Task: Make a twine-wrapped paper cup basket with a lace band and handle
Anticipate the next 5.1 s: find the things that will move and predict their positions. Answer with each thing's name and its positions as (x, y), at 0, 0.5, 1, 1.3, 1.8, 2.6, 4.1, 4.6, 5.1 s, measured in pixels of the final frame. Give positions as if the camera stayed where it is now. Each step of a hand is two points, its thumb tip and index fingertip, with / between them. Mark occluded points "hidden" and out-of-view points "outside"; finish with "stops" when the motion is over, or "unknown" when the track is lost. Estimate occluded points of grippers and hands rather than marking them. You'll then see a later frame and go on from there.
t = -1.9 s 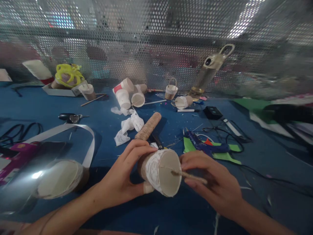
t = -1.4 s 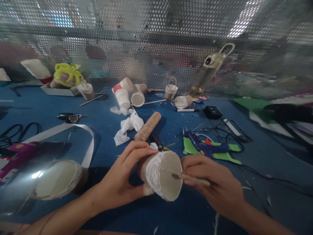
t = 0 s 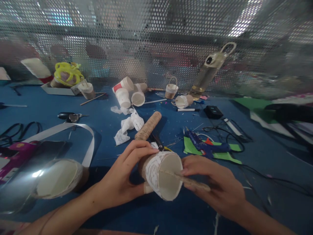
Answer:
twine-wrapped cup basket with lace band and handle: (161, 174) (161, 178) (160, 181) (160, 182) (162, 184) stops
left hand: (158, 186)/(160, 153) (159, 204)/(159, 157) (156, 197)/(157, 167) (157, 197)/(159, 168) (159, 200)/(162, 173) (162, 202)/(165, 173) (162, 201)/(165, 176) stops
right hand: (184, 179)/(182, 175) (187, 174)/(184, 175) (188, 175)/(187, 175) (187, 174)/(186, 174) (182, 174)/(183, 167) (183, 175)/(186, 178) (184, 175)/(183, 180) stops

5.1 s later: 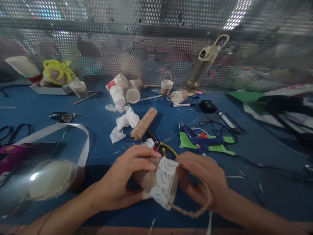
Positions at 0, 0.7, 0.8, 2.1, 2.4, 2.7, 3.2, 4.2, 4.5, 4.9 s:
twine-wrapped cup basket with lace band and handle: (157, 180) (157, 180) (157, 180) (153, 162) (158, 173) (164, 189) (163, 190) stops
left hand: (155, 195)/(157, 171) (155, 197)/(157, 166) (155, 196)/(156, 166) (137, 161)/(152, 146) (141, 161)/(157, 154) (153, 173)/(163, 172) (156, 174)/(163, 176) (159, 176)/(162, 178) (159, 177)/(161, 179) (160, 179)/(162, 179)
right hand: (178, 169)/(178, 175) (178, 168)/(178, 173) (178, 168)/(177, 172) (186, 161)/(186, 169) (181, 162)/(177, 155) (181, 171)/(178, 166) (178, 168)/(178, 169) (178, 170)/(177, 168) (176, 169)/(172, 170) (178, 169)/(174, 170)

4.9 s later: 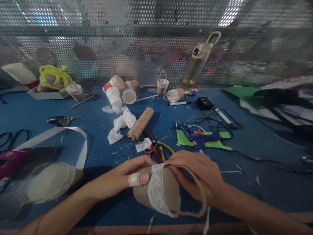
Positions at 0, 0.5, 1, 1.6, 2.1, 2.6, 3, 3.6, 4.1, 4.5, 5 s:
twine-wrapped cup basket with lace band and handle: (156, 189) (148, 158) (149, 166) (151, 171) (152, 174) (152, 175) (153, 178) (154, 175) (154, 177) (154, 175) (154, 179)
left hand: (152, 176)/(156, 176) (145, 183)/(140, 143) (148, 188)/(144, 151) (147, 191)/(146, 160) (149, 192)/(150, 164) (149, 194)/(150, 164) (150, 194)/(152, 167) (154, 196)/(155, 156) (153, 196)/(156, 158) (152, 195)/(154, 156) (153, 199)/(156, 161)
right hand: (172, 166)/(167, 167) (177, 165)/(173, 154) (175, 163)/(173, 163) (172, 162)/(170, 167) (172, 161)/(174, 173) (172, 163)/(174, 174) (172, 164)/(177, 177) (173, 164)/(176, 174) (172, 166)/(175, 172) (175, 168)/(177, 176) (173, 167)/(183, 182)

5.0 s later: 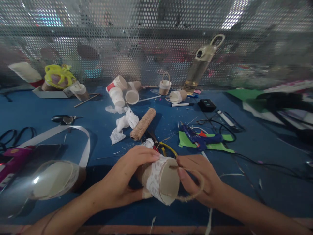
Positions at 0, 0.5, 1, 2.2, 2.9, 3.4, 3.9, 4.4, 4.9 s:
twine-wrapped cup basket with lace band and handle: (158, 179) (158, 180) (158, 181) (158, 179) (151, 159) (150, 158) (147, 155) (151, 161) (153, 164)
left hand: (157, 199)/(161, 161) (157, 198)/(161, 162) (158, 199)/(162, 163) (158, 198)/(163, 163) (153, 182)/(152, 144) (151, 173)/(154, 146) (146, 175)/(150, 142) (151, 186)/(151, 144) (153, 190)/(150, 146)
right hand: (177, 168)/(187, 183) (178, 167)/(184, 181) (177, 166)/(181, 178) (177, 165)/(185, 181) (202, 165)/(192, 177) unknown

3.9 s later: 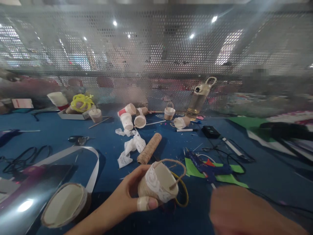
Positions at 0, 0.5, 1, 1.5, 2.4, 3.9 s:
twine-wrapped cup basket with lace band and handle: (158, 183) (161, 190) (163, 194) (164, 195) (166, 200) (166, 207)
left hand: (157, 205)/(159, 170) (162, 219)/(161, 172) (163, 225)/(159, 174) (166, 223)/(161, 176) (164, 217)/(167, 183) (160, 221)/(170, 190)
right hand: (197, 203)/(194, 200) (177, 182)/(180, 197) (177, 186)/(189, 210) (178, 187)/(189, 205) (180, 188)/(183, 203) (174, 199)/(177, 207)

